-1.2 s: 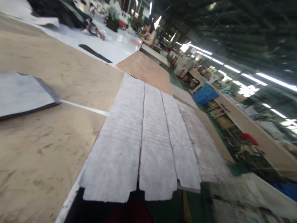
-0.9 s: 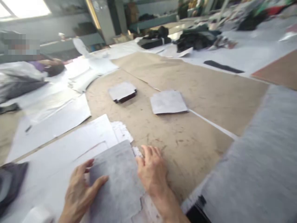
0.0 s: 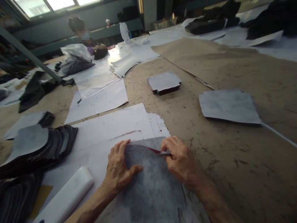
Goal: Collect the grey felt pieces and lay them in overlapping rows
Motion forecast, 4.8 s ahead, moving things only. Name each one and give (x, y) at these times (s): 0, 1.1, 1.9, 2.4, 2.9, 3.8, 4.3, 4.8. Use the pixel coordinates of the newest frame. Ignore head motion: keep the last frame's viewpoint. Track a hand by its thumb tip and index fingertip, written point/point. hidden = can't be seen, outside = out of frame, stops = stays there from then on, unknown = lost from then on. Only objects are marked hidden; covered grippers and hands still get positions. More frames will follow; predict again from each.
bunch of grey felt pieces: (151, 183) (180, 194) outside hidden hidden hidden hidden hidden
left hand: (140, 163)/(129, 141) (151, 173)/(152, 164) (189, 198)/(176, 171) unknown
right hand: (170, 154)/(164, 154) (200, 182)/(194, 178) outside/(236, 207) unknown

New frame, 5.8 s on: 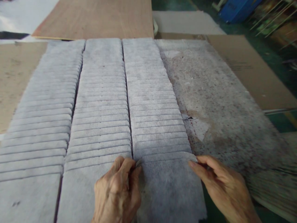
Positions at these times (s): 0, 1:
bunch of grey felt pieces: (169, 187) (163, 189)
left hand: (136, 167)/(136, 171) (113, 204)/(124, 188)

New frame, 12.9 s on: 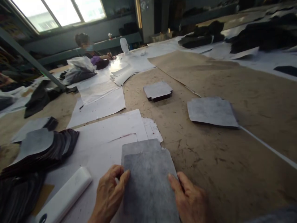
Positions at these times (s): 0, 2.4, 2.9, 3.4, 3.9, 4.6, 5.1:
thin stack of grey felt pieces: (148, 181) (145, 167) (145, 167) (145, 167) (145, 167) (145, 167) (150, 172)
stack of notched grey felt pieces: (213, 112) (209, 111) (218, 107) (208, 166) (213, 162) stops
right hand: (173, 174)/(172, 183) (222, 119)/(233, 118) (233, 108)/(235, 103) (206, 138)/(196, 136) (160, 148)/(158, 137) (158, 162)/(160, 167) (167, 168)/(172, 179)

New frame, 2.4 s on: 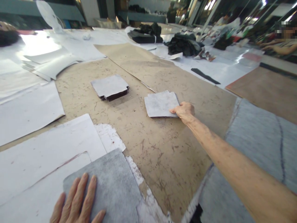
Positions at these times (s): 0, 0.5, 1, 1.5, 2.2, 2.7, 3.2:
thin stack of grey felt pieces: (106, 191) (106, 191) (106, 191) (106, 191) (106, 191) (114, 199) (128, 201)
stack of notched grey felt pieces: (162, 104) (168, 100) (169, 159) (171, 153) stops
right hand: (171, 110)/(177, 107) (178, 100)/(179, 96) (164, 132)/(156, 131) (122, 160)/(118, 146) (122, 179)/(126, 184) (133, 183)/(141, 194) (150, 187)/(151, 199)

